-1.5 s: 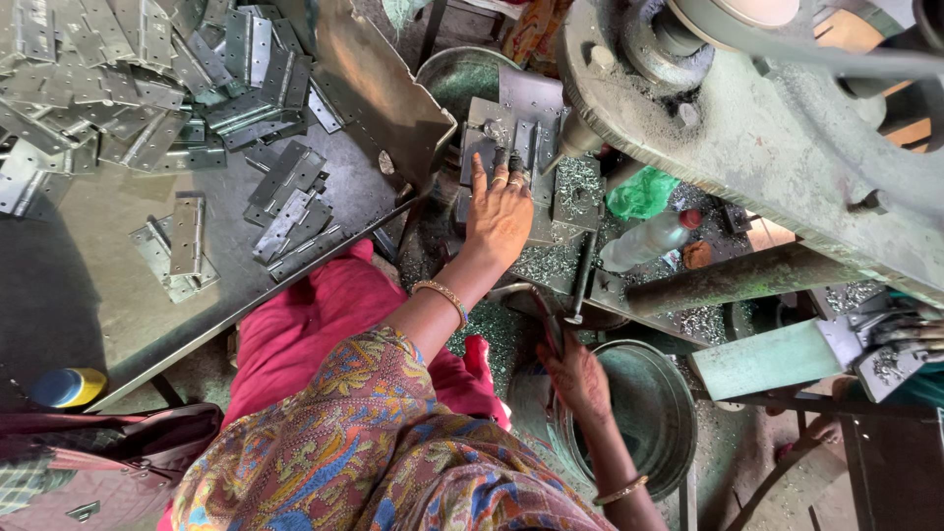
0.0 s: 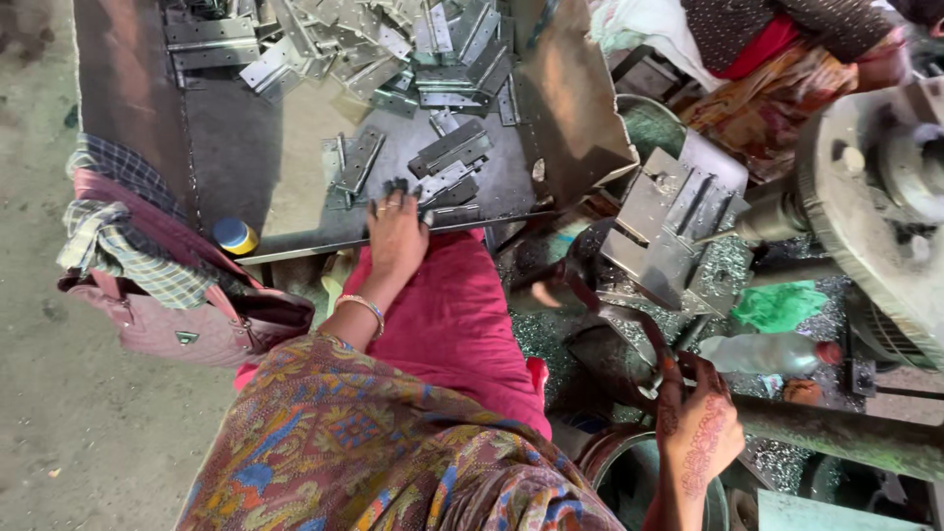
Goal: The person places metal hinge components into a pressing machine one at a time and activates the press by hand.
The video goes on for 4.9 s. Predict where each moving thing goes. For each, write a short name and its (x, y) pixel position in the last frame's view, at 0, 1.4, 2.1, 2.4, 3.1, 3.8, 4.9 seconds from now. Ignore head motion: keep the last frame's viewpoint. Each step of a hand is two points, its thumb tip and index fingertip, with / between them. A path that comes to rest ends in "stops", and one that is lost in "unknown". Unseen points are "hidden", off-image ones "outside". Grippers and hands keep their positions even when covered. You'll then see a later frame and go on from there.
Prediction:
curved metal press lever: (627, 314) (655, 315) (677, 313) (685, 331) (677, 330) (657, 326) (637, 341)
steel hinge: (693, 207) (693, 207) (693, 207) (693, 207) (693, 207) (708, 182) (706, 161)
steel hinge: (445, 181) (443, 184) (681, 227) (669, 257) (670, 249) (673, 238) (682, 218)
left hand: (424, 219)/(413, 194) (437, 199)/(436, 188) (626, 288)/(678, 248) (645, 316)/(678, 293) (653, 288)/(664, 258) (655, 276)/(663, 244) (654, 263)/(657, 241)
right hand: (669, 359)/(686, 354) (683, 361)/(693, 362) (681, 361)/(694, 356) (678, 365)/(693, 358) (664, 365)/(685, 359) (646, 372)/(672, 369) (622, 389)/(638, 391)

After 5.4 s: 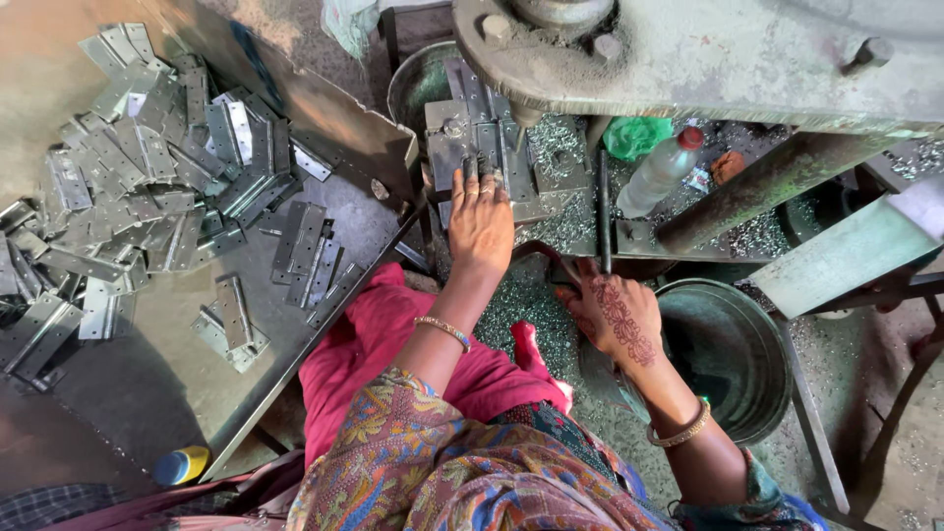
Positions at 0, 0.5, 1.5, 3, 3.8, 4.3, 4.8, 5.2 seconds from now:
curved metal press lever: (546, 249) (540, 245) (565, 276) (549, 254) (545, 254) (547, 255) (548, 255) (553, 268)
steel hinge: (499, 155) (494, 138) (494, 127) (511, 200) (517, 188) (474, 213) (505, 189) (500, 177)
left hand: (504, 200)/(495, 183) (502, 184)/(496, 169) (494, 171)/(486, 145) (502, 233)/(502, 211) (523, 202)/(525, 183) (517, 198)/(512, 187) (511, 234)/(500, 209) (504, 219)/(493, 195)
right hand: (562, 300)/(588, 276) (556, 291)/(580, 265) (575, 319)/(600, 306) (561, 281)/(575, 258) (561, 281)/(576, 260) (559, 284)/(573, 264) (558, 285)/(570, 262) (565, 311)/(586, 291)

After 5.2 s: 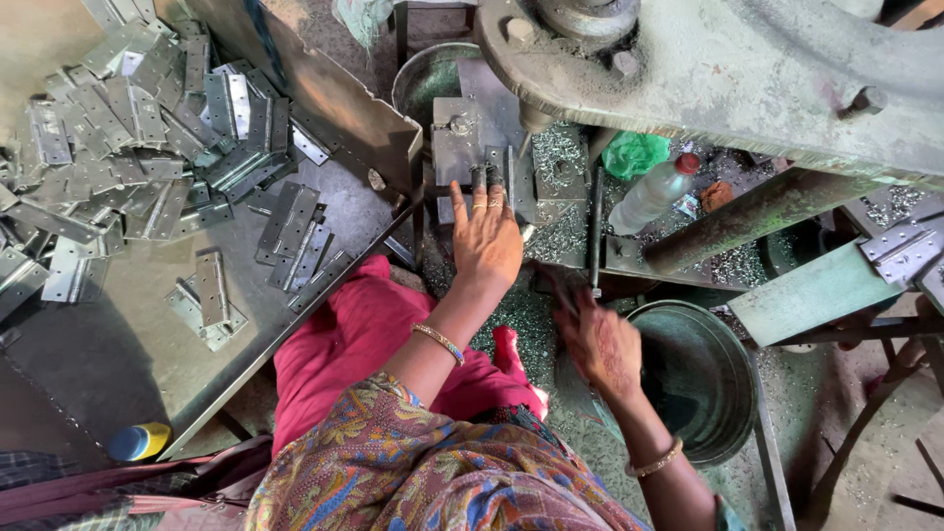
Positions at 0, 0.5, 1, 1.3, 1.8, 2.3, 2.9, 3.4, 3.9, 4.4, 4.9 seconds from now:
curved metal press lever: (549, 274) (547, 264) (538, 251) (540, 259) (549, 279) (539, 260) (546, 273) (542, 272) (541, 260) (537, 262) (535, 292)
steel hinge: (509, 180) (514, 189) (510, 177) (507, 168) (508, 160) (507, 154) (509, 149) (509, 147) (508, 147) (508, 146) (490, 148)
left hand: (508, 221)/(499, 196) (519, 230)/(510, 215) (505, 225)/(503, 210) (514, 213)/(504, 199) (510, 212)/(503, 193) (507, 200)/(501, 182) (506, 198)/(501, 176) (504, 200)/(500, 178) (504, 200)/(499, 175) (505, 192)/(503, 172) (488, 194)/(489, 181)
right hand: (556, 317)/(577, 301) (557, 301)/(582, 280) (554, 294)/(575, 265) (554, 299)/(572, 270) (563, 333)/(583, 322) (555, 301)/(580, 282) (561, 319)/(588, 303) (559, 321)/(584, 296) (554, 306)/(583, 292) (552, 307)/(581, 293) (559, 354)/(571, 338)

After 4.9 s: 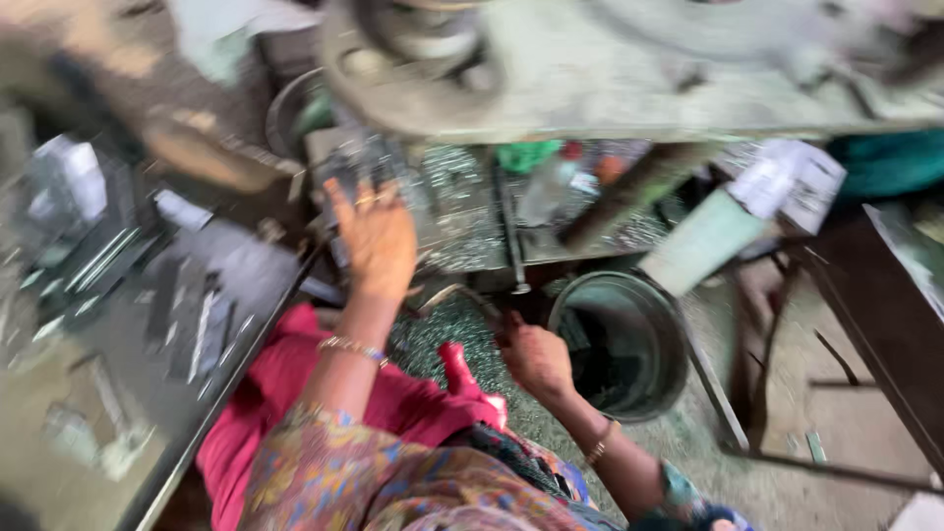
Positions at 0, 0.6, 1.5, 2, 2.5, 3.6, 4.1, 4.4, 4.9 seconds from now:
curved metal press lever: (472, 295) (461, 297) (459, 275) (477, 273) (471, 270) (470, 273) (485, 285) (470, 274) (468, 279)
steel hinge: (386, 165) (378, 170) (384, 157) (395, 143) (397, 156) (400, 160) (396, 174) stops
left hand: (397, 213)/(396, 198) (373, 199)/(367, 180) (395, 204)/(384, 187) (408, 197)/(396, 181) (412, 203)/(401, 187) (415, 206)/(403, 182) (394, 219)/(378, 196) (281, 350)/(255, 340) (260, 377)/(219, 367)
right hand: (509, 350)/(517, 332) (486, 339)/(504, 324) (485, 323)/(498, 300) (499, 314)/(519, 292) (504, 314)/(519, 287) (499, 313)/(517, 290) (523, 327)/(525, 323) (507, 293)/(519, 266) (505, 302)/(520, 278)

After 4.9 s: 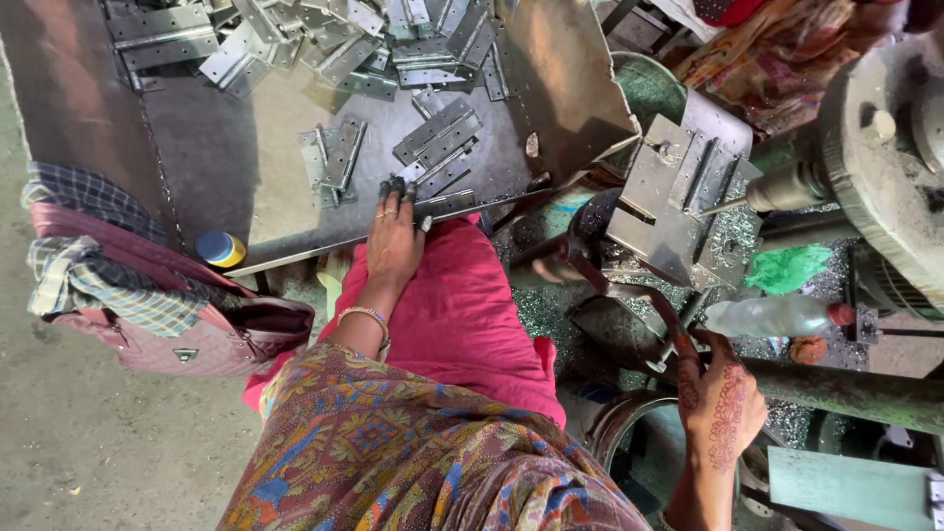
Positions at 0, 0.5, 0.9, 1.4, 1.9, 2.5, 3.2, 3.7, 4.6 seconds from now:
curved metal press lever: (652, 296) (655, 306) (649, 306) (671, 291) (653, 282) (653, 282) (653, 282) (653, 282) (676, 303)
steel hinge: (445, 204) (443, 217) (443, 204) (443, 189) (645, 291) (678, 315) (673, 360) (699, 343) (683, 231)
left hand: (425, 223)/(407, 190) (437, 225)/(421, 196) (418, 226)/(410, 211) (428, 192)/(403, 174) (598, 267)/(603, 250) (646, 325)/(649, 308) (640, 326)/(640, 283) (626, 348)/(668, 320) (645, 271)/(646, 232)
right hand: (681, 340)/(702, 334) (685, 353)/(706, 342) (671, 360)/(695, 350) (682, 327)/(695, 326) (659, 327)/(703, 289) (645, 353)/(711, 286) (664, 359)/(673, 326) (714, 343)/(703, 318) (673, 336)/(694, 304)

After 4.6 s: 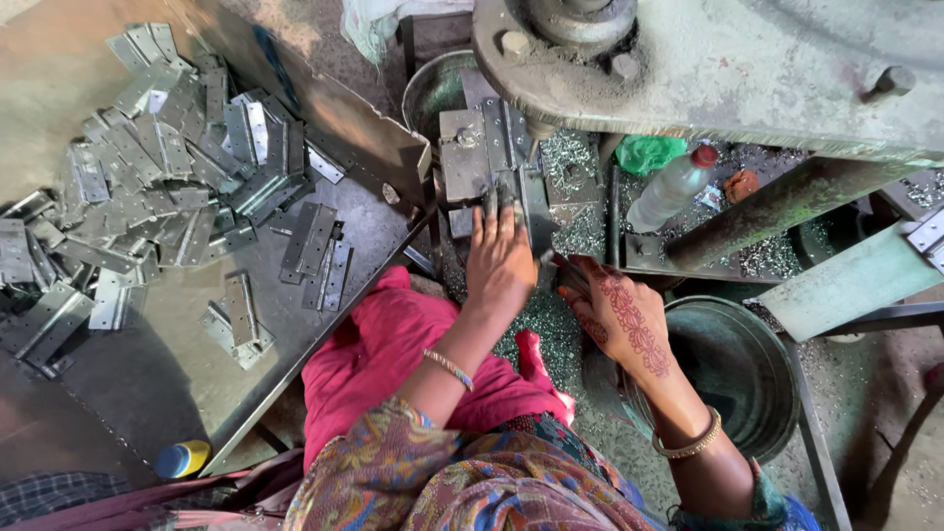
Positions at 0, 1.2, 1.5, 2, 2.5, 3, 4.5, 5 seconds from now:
curved metal press lever: (559, 261) (559, 288) (550, 265) (559, 276) (565, 277) (567, 278) (557, 268) (552, 261)
steel hinge: (504, 134) (497, 109) (490, 106) (480, 80) hidden hidden hidden hidden
steel hinge: (521, 202) (509, 173) (512, 168) (507, 134) (512, 140) (518, 143) (523, 221) (522, 203)
left hand: (533, 244)/(514, 213) (513, 217)/(503, 194) (518, 213)/(509, 190) (515, 198)/(508, 179) (510, 183)/(504, 159) (513, 188)/(508, 162) (514, 241)/(513, 217) (530, 219)/(527, 204)
right hand: (565, 293)/(568, 254) (577, 339)/(594, 322) (573, 312)/(591, 284) (577, 327)/(595, 306) (588, 321)/(603, 302) (583, 325)/(600, 296) (575, 265)/(581, 249) (579, 274)/(581, 257)

